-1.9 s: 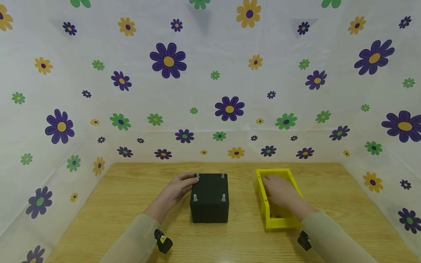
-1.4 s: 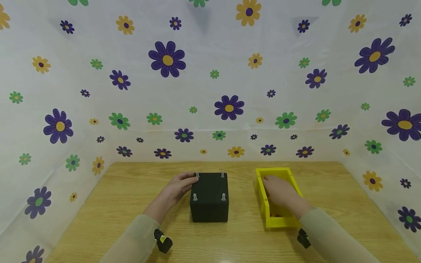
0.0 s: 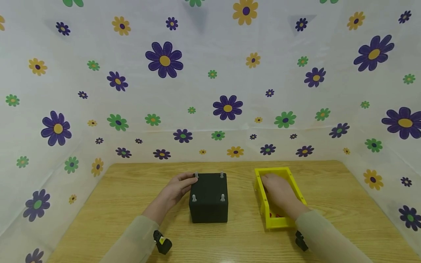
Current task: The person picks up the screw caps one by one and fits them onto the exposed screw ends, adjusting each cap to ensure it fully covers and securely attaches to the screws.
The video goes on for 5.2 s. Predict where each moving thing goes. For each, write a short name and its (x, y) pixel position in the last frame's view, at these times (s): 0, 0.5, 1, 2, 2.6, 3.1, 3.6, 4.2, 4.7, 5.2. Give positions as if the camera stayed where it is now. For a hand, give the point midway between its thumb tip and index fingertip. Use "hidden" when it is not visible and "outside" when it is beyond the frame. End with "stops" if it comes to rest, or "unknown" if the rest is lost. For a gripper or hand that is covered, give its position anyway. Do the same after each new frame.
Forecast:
right hand: (251, 182) (253, 177) (256, 176) (255, 173) (253, 171) (249, 171) (242, 168) (236, 168) (231, 167) (227, 168)

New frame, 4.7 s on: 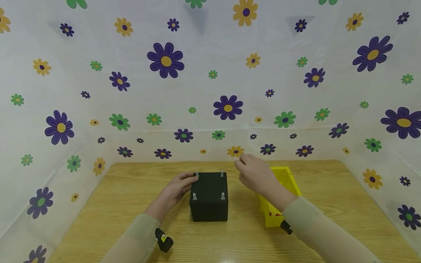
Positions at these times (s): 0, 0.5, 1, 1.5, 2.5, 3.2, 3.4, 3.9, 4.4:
right hand: (231, 167) (228, 167) (224, 167) (220, 167) (219, 168) (216, 168) stops

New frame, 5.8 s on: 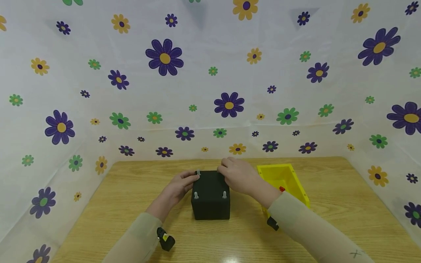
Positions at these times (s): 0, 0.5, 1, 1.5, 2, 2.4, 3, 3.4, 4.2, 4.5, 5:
right hand: (215, 170) (215, 170) (215, 171) (216, 172) (219, 173) (220, 172) (225, 171) (225, 174) (226, 174) (231, 172) (241, 172)

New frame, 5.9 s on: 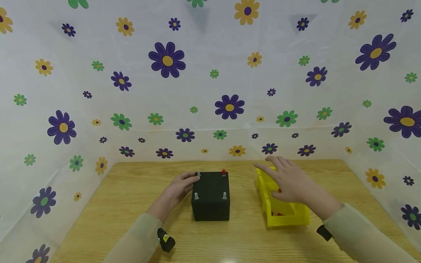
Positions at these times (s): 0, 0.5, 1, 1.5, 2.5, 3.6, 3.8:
right hand: (253, 175) (257, 176) (260, 179) (262, 180) (263, 184) (265, 188) (265, 188)

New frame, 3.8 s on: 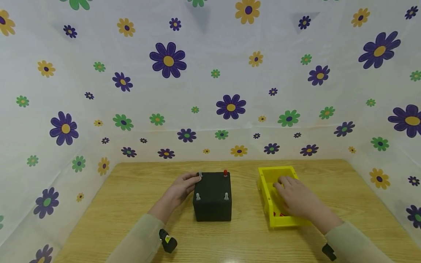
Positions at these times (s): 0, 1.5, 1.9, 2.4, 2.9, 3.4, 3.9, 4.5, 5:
right hand: (267, 189) (271, 190) (271, 191) (270, 191) (268, 190) (265, 186) (263, 185) (261, 179) (259, 178)

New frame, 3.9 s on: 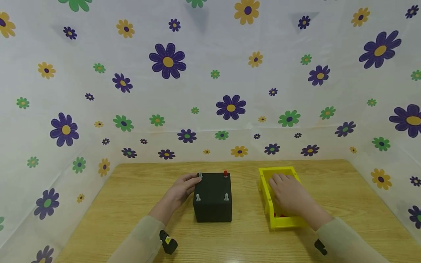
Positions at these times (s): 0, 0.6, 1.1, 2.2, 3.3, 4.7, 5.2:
right hand: (263, 185) (262, 180) (260, 178) (252, 178) (243, 180) (234, 183) (232, 184)

